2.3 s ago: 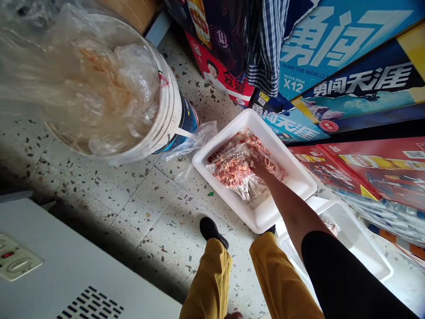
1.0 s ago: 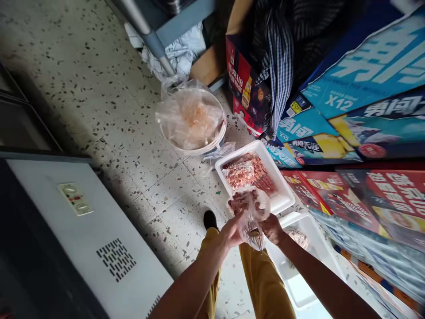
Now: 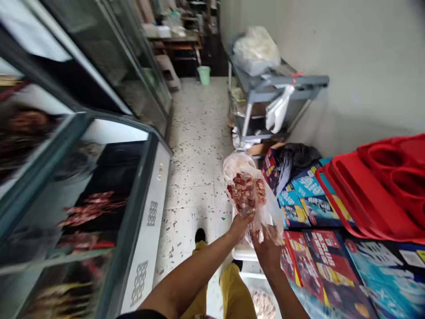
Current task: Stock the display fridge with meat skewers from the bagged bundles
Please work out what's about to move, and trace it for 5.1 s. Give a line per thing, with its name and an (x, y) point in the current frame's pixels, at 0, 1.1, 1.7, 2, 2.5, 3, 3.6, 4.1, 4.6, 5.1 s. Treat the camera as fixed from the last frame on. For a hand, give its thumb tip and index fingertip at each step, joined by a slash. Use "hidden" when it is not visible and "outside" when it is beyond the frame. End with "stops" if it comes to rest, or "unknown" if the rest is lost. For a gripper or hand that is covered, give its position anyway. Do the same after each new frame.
bundle of raw meat skewers: (247, 198) outside hidden hidden hidden hidden hidden hidden hidden hidden
clear plastic bag: (258, 200) outside hidden hidden hidden hidden hidden hidden hidden hidden
left hand: (256, 215)/(255, 210) outside unknown

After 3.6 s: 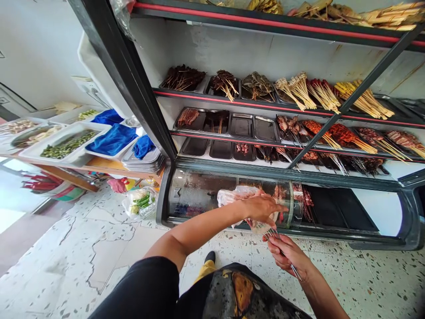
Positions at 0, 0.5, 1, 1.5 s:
bundle of raw meat skewers: (259, 217) (248, 219) (247, 220) (244, 207)
clear plastic bag: (239, 199) (239, 201) (227, 202) (221, 193)
left hand: (273, 225)/(285, 210) (252, 181)/(254, 183) (235, 173)/(234, 175) (226, 183)/(225, 186)
right hand: (269, 237)/(265, 242) (262, 245)/(257, 252) (265, 252)/(262, 262) (260, 234)/(258, 243)

